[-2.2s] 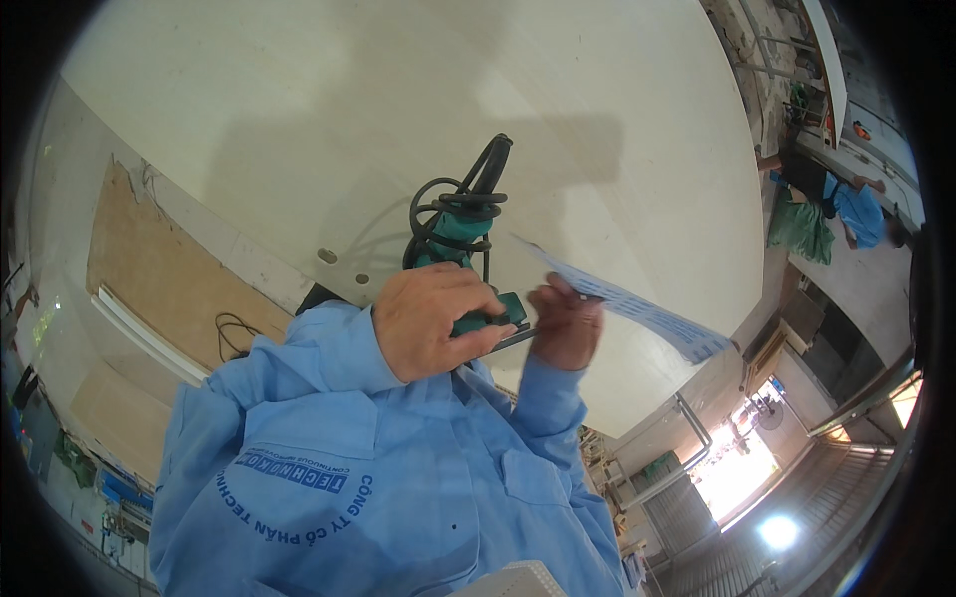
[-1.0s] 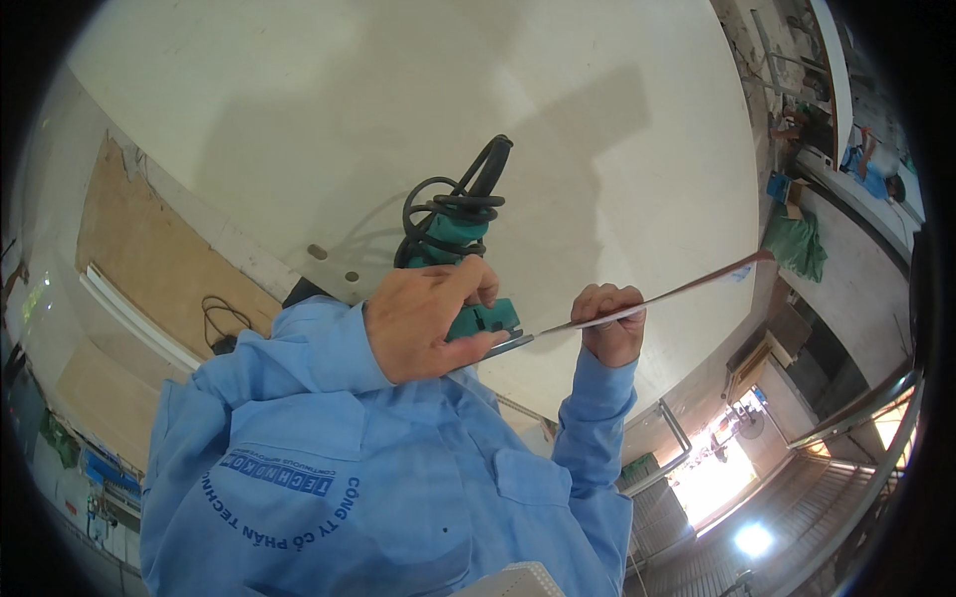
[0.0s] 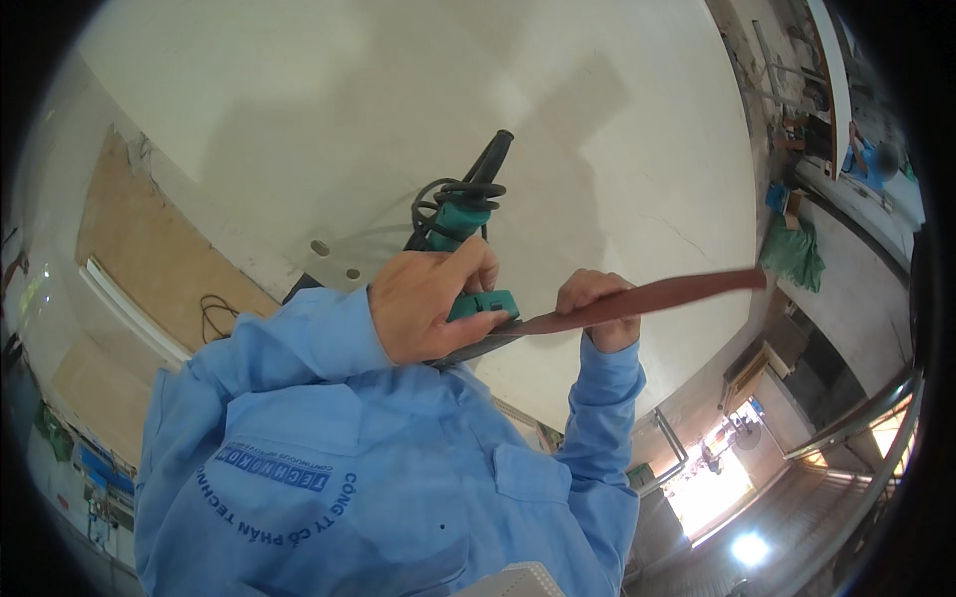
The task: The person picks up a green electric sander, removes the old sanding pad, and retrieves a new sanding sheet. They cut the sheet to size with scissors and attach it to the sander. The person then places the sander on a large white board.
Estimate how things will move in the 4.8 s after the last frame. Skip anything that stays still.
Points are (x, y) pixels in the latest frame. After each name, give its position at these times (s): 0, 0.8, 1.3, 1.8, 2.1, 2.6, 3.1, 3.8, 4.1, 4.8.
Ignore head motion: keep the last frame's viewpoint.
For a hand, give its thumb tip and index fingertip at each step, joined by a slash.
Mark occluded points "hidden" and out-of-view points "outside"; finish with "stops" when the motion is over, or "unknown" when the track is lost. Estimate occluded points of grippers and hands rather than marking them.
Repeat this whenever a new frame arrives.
green electric sander: (457, 251) (463, 255) (464, 261) (465, 257) (465, 270) (469, 265) (467, 265) (448, 271) (473, 288) (498, 283)
red-brown sandpaper sheet: (635, 301) (636, 347) (619, 340) (607, 408) (599, 422) (587, 420) (597, 403) (571, 291) (615, 274) (599, 263)
left hand: (490, 322)/(479, 282) (516, 337)/(511, 296) (514, 342)/(507, 305) (517, 338)/(509, 298) (529, 352)/(517, 306) (530, 345)/(513, 297) (525, 352)/(510, 304) (514, 240)/(482, 218) (549, 262)/(528, 223) (519, 290)/(549, 248)
right hand: (584, 297)/(580, 301) (585, 335)/(585, 330) (558, 342)/(569, 334) (510, 329)/(523, 342) (505, 354)/(527, 357) (516, 362)/(535, 357) (512, 359)/(535, 354) (476, 321)/(523, 265) (495, 316)/(559, 254) (526, 321)/(561, 258)

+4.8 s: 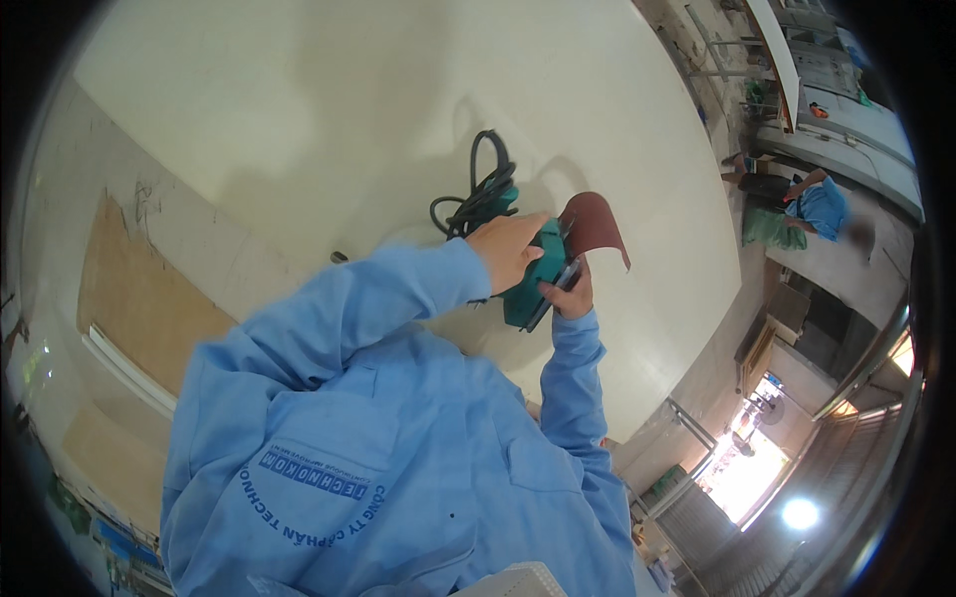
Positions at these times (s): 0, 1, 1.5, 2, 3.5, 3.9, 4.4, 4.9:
green electric sander: (511, 257) (506, 256) (516, 242) (510, 238) (482, 280) (485, 296) (498, 299) (501, 305)
red-brown sandpaper sheet: (593, 221) (593, 241) (597, 237) (599, 223) (556, 218) (553, 235) (551, 244) (564, 253)
left hand: (532, 253)/(549, 214) (539, 291)/(556, 243) (569, 277)/(570, 212) (561, 231)/(561, 207) (535, 251)/(538, 199) (531, 282)/(530, 231) (518, 268)/(529, 233) (539, 272)/(551, 258)
right hand: (542, 287)/(560, 231) (527, 293)/(556, 239) (540, 301)/(561, 247) (539, 286)/(561, 231) (523, 292)/(555, 242) (550, 295)/(566, 264) (548, 312)/(565, 275) (558, 301)/(563, 282)

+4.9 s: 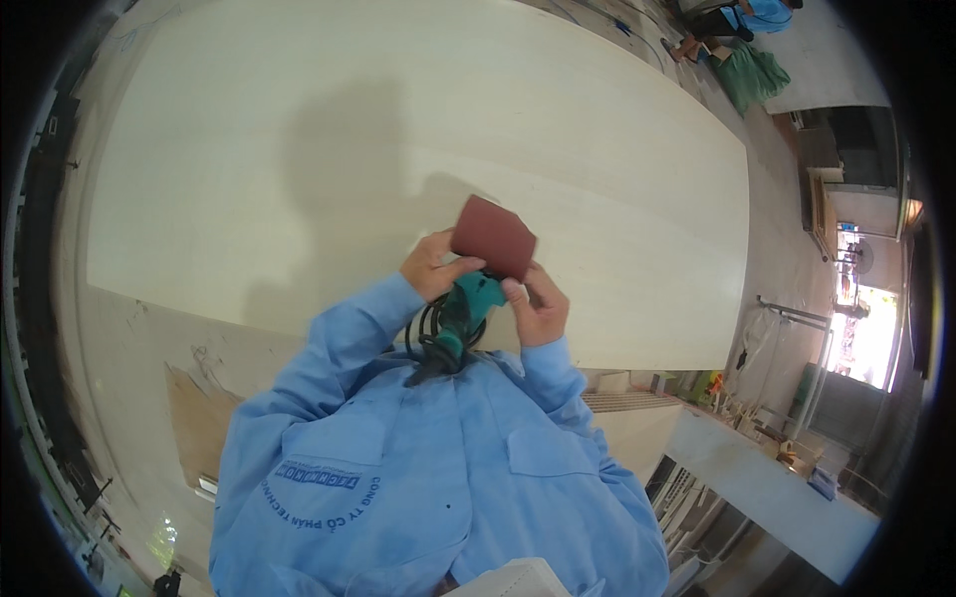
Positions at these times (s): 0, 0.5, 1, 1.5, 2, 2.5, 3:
left hand: (481, 265)/(490, 247) (488, 290)/(499, 246) (488, 278)/(487, 248) (482, 285)/(481, 253) (492, 285)/(494, 252) (498, 293)/(503, 245) (470, 284)/(447, 243)
right hand: (510, 280)/(511, 260) (541, 271)/(530, 264) (514, 295)/(515, 309) (501, 289)/(519, 311) (539, 272)/(537, 305) (557, 285)/(550, 275) (539, 274)/(519, 263)

